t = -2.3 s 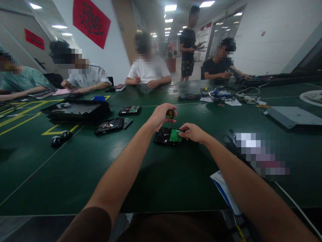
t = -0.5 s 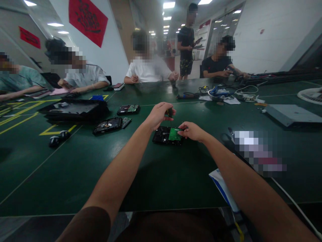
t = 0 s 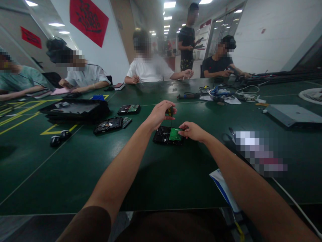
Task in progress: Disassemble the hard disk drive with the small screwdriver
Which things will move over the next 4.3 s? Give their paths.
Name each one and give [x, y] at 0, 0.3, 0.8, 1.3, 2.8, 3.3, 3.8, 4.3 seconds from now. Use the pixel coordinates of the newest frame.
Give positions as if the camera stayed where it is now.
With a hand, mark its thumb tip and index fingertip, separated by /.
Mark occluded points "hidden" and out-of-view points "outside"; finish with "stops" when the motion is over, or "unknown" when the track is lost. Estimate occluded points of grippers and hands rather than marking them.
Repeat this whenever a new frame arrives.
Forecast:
left hand: [171, 105]/[175, 105] [176, 104]/[177, 107] [173, 104]/[173, 105] [177, 105]/[178, 108] [177, 104]/[178, 110] [173, 104]/[176, 107] [176, 109]/[175, 104] [176, 110]/[172, 102]

